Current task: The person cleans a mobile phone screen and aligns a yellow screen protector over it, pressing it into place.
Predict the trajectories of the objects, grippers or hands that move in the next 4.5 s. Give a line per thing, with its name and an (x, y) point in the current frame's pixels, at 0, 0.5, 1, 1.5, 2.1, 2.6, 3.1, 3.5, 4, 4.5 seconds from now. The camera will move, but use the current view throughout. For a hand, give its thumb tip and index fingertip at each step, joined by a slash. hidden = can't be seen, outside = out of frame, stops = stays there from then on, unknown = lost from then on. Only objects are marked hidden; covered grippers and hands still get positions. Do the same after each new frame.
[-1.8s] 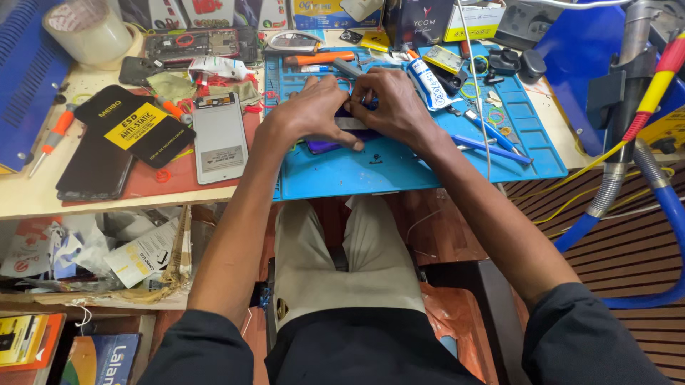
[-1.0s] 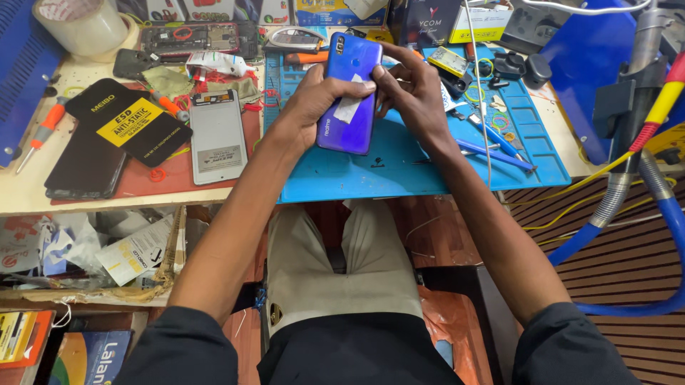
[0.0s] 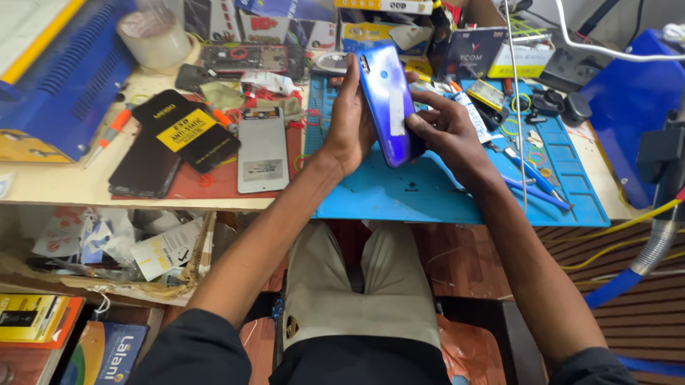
purple phone with white sticker: (391, 105) (244, 98) (188, 132) (163, 138) (302, 113) (350, 115) (369, 124) (369, 122) (358, 117) (356, 113)
yellow anti-static screen protector sheet: (185, 129) (185, 129) (242, 98) (234, 94) (397, 62) (438, 76) (451, 88) (457, 91) (407, 76) (404, 73)
blue toothbrush: (532, 192) (532, 192) (532, 192) (532, 192) (532, 192) (532, 192) (532, 192) (532, 192) (509, 158) (489, 128)
left hand: (347, 56)/(402, 63) (232, 59)/(250, 58) (173, 88)/(191, 88) (149, 93)/(172, 86) (309, 82)/(322, 75) (361, 82)/(374, 82) (392, 116)/(397, 100) (394, 110)/(394, 95) (382, 99)/(380, 91) (379, 94)/(375, 87)
right hand: (409, 119)/(401, 97) (296, 102)/(285, 86) (228, 142)/(234, 123) (232, 121)/(234, 123) (359, 115)/(354, 101) (392, 122)/(391, 109) (405, 135)/(404, 120) (424, 142)/(425, 125) (477, 166)/(472, 146) (492, 137)/(503, 113)

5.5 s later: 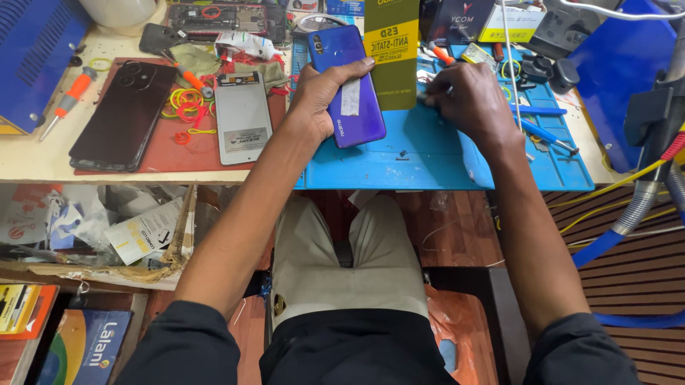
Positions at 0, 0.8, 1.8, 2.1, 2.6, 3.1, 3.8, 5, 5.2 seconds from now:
yellow anti-static screen protector sheet: (392, 45) (409, 51) (413, 45) (421, 41) (414, 37) (396, 29) (415, 34) (410, 39) (412, 40)
thick grey pen-shaped tool: (424, 98) (448, 85) hidden hidden hidden hidden hidden hidden hidden
left hand: (369, 62)/(365, 59) (375, 66)/(370, 65) (374, 77)/(369, 68) (375, 85)/(372, 75) (371, 85)/(368, 78) (362, 80)/(360, 76) (366, 80)/(362, 74) (374, 82)/(363, 76) (374, 83)/(364, 79)
right hand: (430, 97)/(430, 87) (468, 83)/(475, 79) (390, 97)/(386, 89) (387, 95)/(389, 90) (385, 87)/(386, 82) (375, 81)/(376, 77) (386, 83)/(389, 79) (381, 95)/(382, 85) (381, 97)/(382, 87)

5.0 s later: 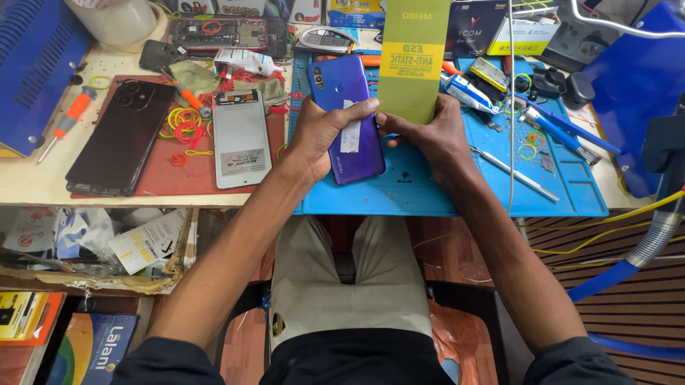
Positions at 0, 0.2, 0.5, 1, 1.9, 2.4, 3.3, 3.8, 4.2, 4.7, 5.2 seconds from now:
yellow anti-static screen protector sheet: (412, 60) (414, 60) (412, 62) (411, 65) (414, 63) (416, 69) (417, 59) (415, 72) (404, 83) (399, 76) (406, 80)
left hand: (373, 104)/(363, 97) (374, 106)/(363, 100) (371, 104)/(362, 97) (371, 105)/(359, 97) (380, 105)/(378, 97) (379, 113)/(376, 100) (378, 116)/(377, 105) (372, 99)/(368, 97) (361, 95)/(362, 96) (361, 96)/(363, 93) (368, 105)/(367, 98)
right hand: (381, 118)/(383, 107) (381, 120)/(383, 108) (380, 120)/(382, 110) (382, 125)/(381, 117) (388, 123)/(387, 117) (395, 124)/(395, 117) (390, 117)/(392, 113) (385, 136)/(389, 129) (387, 147)/(388, 135) (391, 130)/(388, 120) (388, 133)/(388, 126)

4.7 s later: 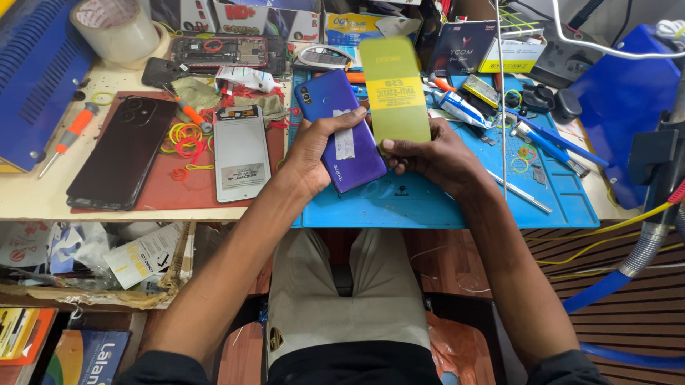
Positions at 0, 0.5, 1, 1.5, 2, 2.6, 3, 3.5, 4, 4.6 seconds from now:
purple phone with white sticker: (341, 132) (345, 135) (327, 126) (351, 110) (348, 176) (344, 182) (343, 176) (349, 164) (350, 149) (354, 150)
yellow anti-static screen protector sheet: (395, 93) (401, 97) (411, 105) (450, 67) (421, 77) (418, 85) (416, 89) stops
left hand: (359, 112)/(360, 108) (366, 120)/(364, 113) (347, 103)/(347, 100) (295, 74)/(372, 73) (376, 137)/(408, 159) (381, 140)/(399, 150) (374, 130)/(386, 141) (375, 120)/(384, 111) (365, 106)/(367, 91) (342, 87)/(374, 92)
right hand: (387, 144)/(384, 134) (384, 147)/(384, 140) (386, 154)/(383, 141) (421, 117)/(416, 106) (403, 132)/(400, 129) (397, 141)/(394, 130) (399, 140)/(395, 131) (391, 136)/(393, 131) (381, 147)/(383, 139) (386, 148)/(387, 142)

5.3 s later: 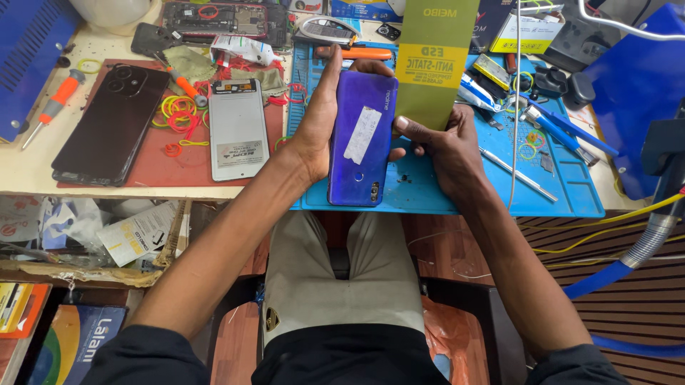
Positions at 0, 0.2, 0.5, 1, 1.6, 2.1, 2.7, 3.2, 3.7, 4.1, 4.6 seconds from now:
purple phone with white sticker: (363, 139) (362, 140) (362, 142) (358, 139) (360, 139) (358, 148) (353, 149) (354, 154) (355, 158) (356, 149) (359, 151)
yellow anti-static screen protector sheet: (431, 65) (431, 65) (427, 66) (424, 67) (436, 56) (436, 56) (437, 64) (450, 67) (449, 68) (450, 69) (427, 69)
left hand: (330, 48)/(386, 74) (333, 50)/(385, 76) (336, 50)/(386, 77) (329, 57)/(384, 89) (332, 47)/(397, 92) (345, 55)/(400, 114) (342, 50)/(393, 100) (344, 61)/(394, 104) (350, 64)/(397, 106) (341, 50)/(396, 99) (349, 51)/(388, 89)
right hand: (398, 124)/(397, 117) (399, 125)/(398, 119) (397, 123)/(397, 118) (390, 122)/(396, 115) (404, 109)/(410, 106) (415, 107)/(418, 108) (408, 116)/(408, 114) (406, 116)/(408, 112) (407, 121)/(409, 114) (405, 120)/(410, 118) (398, 123)/(402, 122)

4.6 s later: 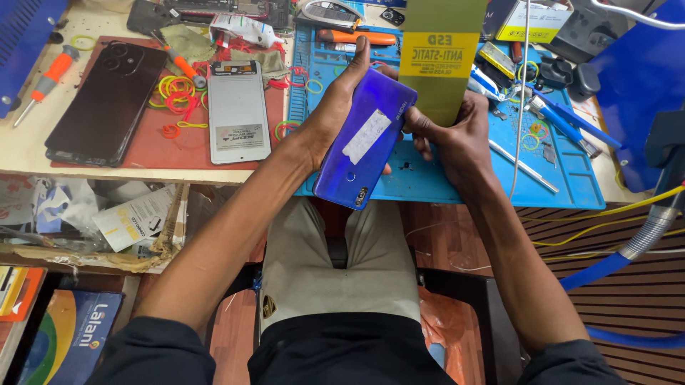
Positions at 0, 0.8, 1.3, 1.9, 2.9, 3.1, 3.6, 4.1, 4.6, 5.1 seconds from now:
purple phone with white sticker: (365, 139) (375, 98) (343, 63) (347, 73) (373, 129) (374, 133) (380, 149) (376, 145) (362, 119) (365, 130)
yellow anti-static screen protector sheet: (438, 55) (469, 38) (454, 65) (428, 67) (438, 70) (440, 68) (467, 54) (482, 53) (411, 95) (404, 104)
left hand: (358, 33)/(397, 75) (323, 0)/(386, 63) (350, 34)/(358, 21) (335, 24)/(355, 15) (387, 99)/(406, 73) (394, 92)/(400, 63) (403, 114)/(407, 82) (396, 111)/(401, 78) (352, 78)/(360, 54) (369, 87)/(382, 74)
right hand: (406, 110)/(410, 110) (451, 76)/(447, 71) (414, 106)/(412, 89) (409, 115)/(405, 108) (417, 104)/(414, 94) (413, 111)/(411, 104) (429, 92)/(426, 92) (428, 96)/(431, 89) (413, 116)/(423, 87) (449, 90)/(444, 86)

